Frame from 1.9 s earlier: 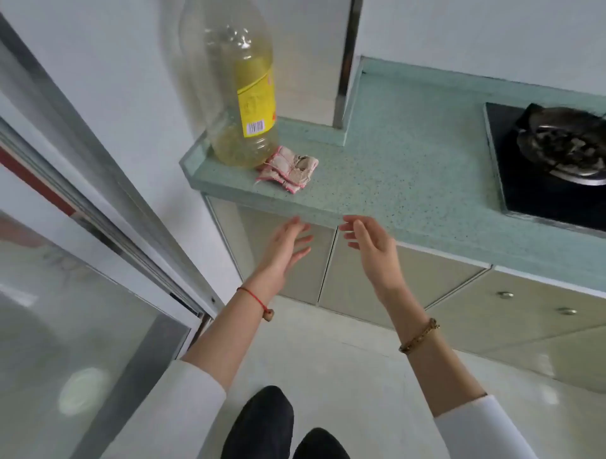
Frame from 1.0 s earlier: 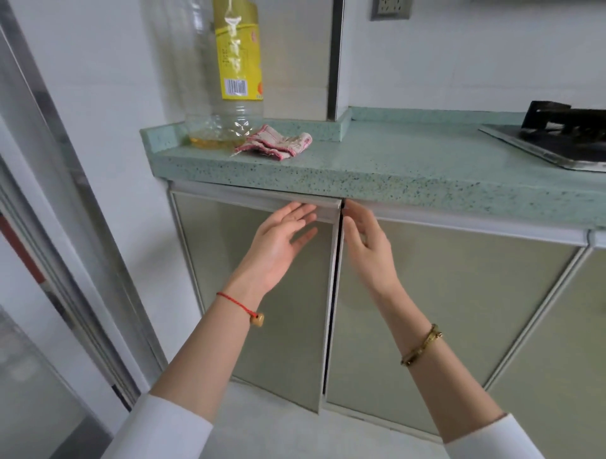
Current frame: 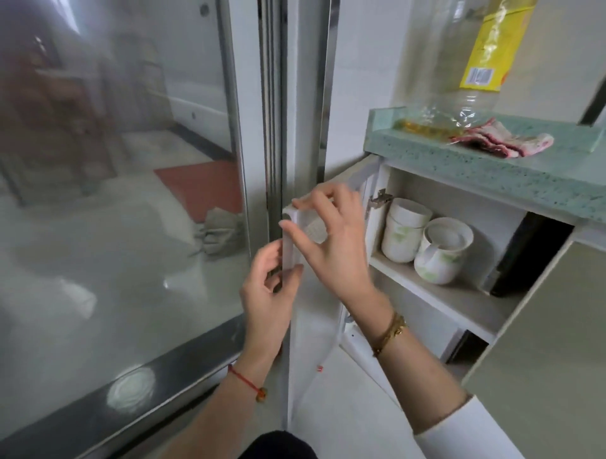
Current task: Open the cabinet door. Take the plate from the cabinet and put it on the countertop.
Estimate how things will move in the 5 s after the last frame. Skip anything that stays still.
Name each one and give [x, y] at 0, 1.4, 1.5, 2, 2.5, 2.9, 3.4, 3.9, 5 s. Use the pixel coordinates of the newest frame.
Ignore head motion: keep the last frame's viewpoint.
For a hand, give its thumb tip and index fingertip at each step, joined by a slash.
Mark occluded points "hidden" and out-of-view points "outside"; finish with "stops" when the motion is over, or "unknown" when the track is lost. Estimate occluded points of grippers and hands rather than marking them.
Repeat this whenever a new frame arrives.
olive-green cabinet door: [322, 298] [297, 252] stops
left hand: [301, 266]/[288, 239] [470, 252]/[475, 233] [510, 257]/[506, 234] [554, 279]/[558, 266] outside/[605, 410] unknown
right hand: [287, 218]/[299, 209] [522, 248]/[533, 226] [560, 250]/[575, 225] outside outside unknown

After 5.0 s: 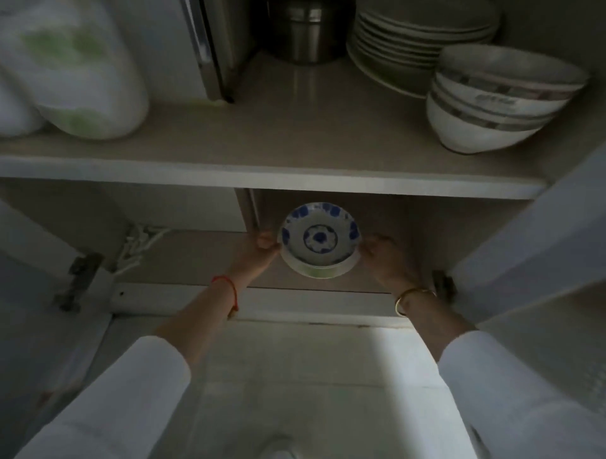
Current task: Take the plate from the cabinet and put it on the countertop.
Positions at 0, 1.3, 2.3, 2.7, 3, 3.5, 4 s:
blue-and-white floral plate: [320, 235] [316, 277] hidden hidden hidden hidden hidden
left hand: [281, 248]/[281, 245] [274, 296]/[262, 285] unknown
right hand: [361, 244]/[360, 248] [376, 300]/[376, 281] unknown

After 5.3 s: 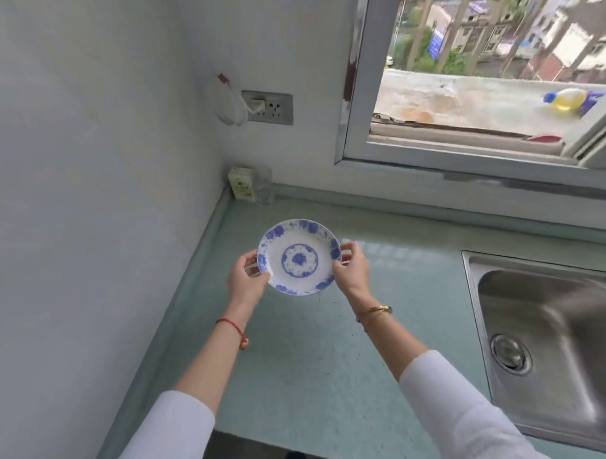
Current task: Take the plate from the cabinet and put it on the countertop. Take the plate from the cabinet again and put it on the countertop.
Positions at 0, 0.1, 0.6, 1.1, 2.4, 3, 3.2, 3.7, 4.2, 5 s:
blue-and-white floral plate: [299, 257] [300, 249] [291, 239] [291, 236] outside hidden hidden hidden hidden hidden
left hand: [268, 275]/[258, 256] [272, 265]/[264, 247] [266, 249]/[262, 234] [267, 242]/[251, 230] unknown
right hand: [337, 259]/[337, 251] [335, 255]/[336, 247] [322, 249]/[325, 242] [320, 244]/[330, 239] unknown

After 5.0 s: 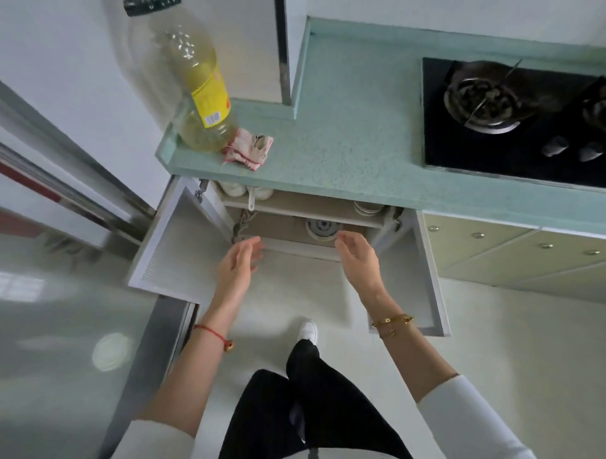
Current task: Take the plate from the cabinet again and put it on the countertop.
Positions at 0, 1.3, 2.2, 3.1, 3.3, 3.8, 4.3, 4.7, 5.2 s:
blue-and-white floral plate: [324, 227] [323, 223] [319, 231] [332, 235] [358, 222] [506, 283] outside outside outside
left hand: [249, 244]/[261, 238] [306, 224]/[305, 222] [310, 232]/[311, 230] [306, 236]/[308, 216] [322, 218]/[330, 194] [464, 250]/[486, 222] outside outside outside
right hand: [339, 240]/[338, 233] [336, 229]/[340, 226] [329, 238]/[334, 233] [359, 254]/[365, 238] [389, 249]/[398, 227] [542, 348]/[576, 331] outside outside outside

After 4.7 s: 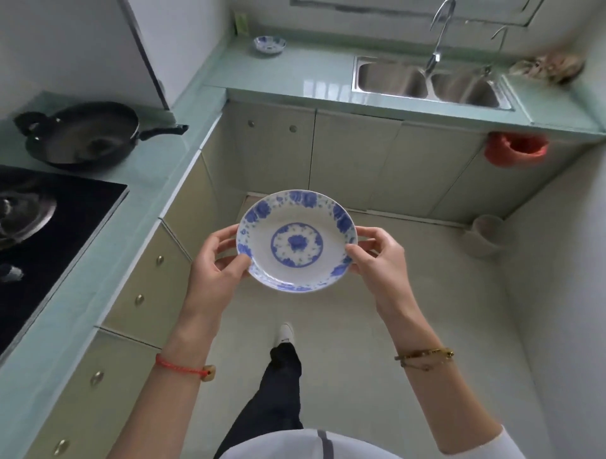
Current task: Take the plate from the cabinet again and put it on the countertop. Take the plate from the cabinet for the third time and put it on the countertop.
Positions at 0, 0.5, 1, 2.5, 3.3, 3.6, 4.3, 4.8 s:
blue-and-white floral plate: [296, 240] [311, 110] [310, 62] [317, 52] stops
left hand: [248, 254]/[244, 226] [279, 102]/[278, 84] [287, 53]/[286, 37] [305, 47]/[302, 42] [305, 40]/[296, 39] [295, 18]/[289, 17] [282, 9]/[273, 6] [296, 57]/[279, 58]
right hand: [349, 247]/[349, 232] [347, 107]/[348, 100] [337, 55]/[339, 50] [330, 45]/[332, 44] [329, 42]/[335, 46] [321, 20]/[320, 23] [302, 8]/[297, 10] [279, 49]/[272, 53]

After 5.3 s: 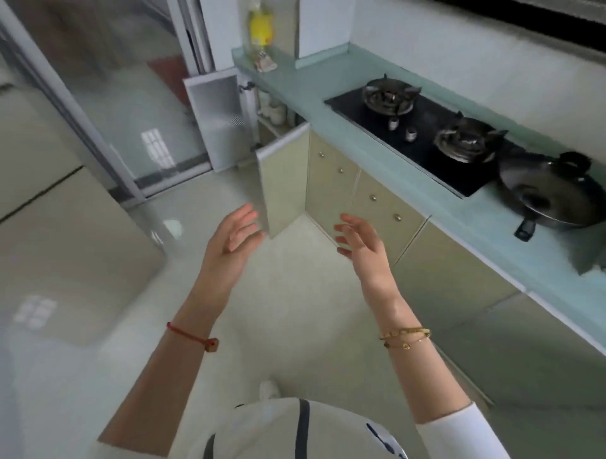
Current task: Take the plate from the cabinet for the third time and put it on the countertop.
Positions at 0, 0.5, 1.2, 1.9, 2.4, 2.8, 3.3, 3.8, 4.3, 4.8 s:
white plate with green leaf pattern: hidden hidden [302, 174] [302, 174] [302, 174] [302, 174] [302, 174] [304, 176] [304, 177] [284, 165]
left hand: [260, 235]/[253, 210] [124, 177]/[117, 159] [97, 86]/[95, 75] [172, 58]/[179, 56] [231, 68]/[237, 67] [262, 119]/[267, 119] [287, 164]/[291, 162] [295, 170]/[300, 171] [294, 172]/[300, 171] [275, 160]/[280, 157]
right hand: [346, 230]/[340, 218] [213, 165]/[209, 159] [167, 85]/[167, 85] [212, 74]/[216, 75] [255, 89]/[258, 92] [278, 135]/[278, 135] [300, 179]/[301, 180] [311, 183]/[316, 186] [310, 184]/[316, 187] [291, 174]/[294, 172]

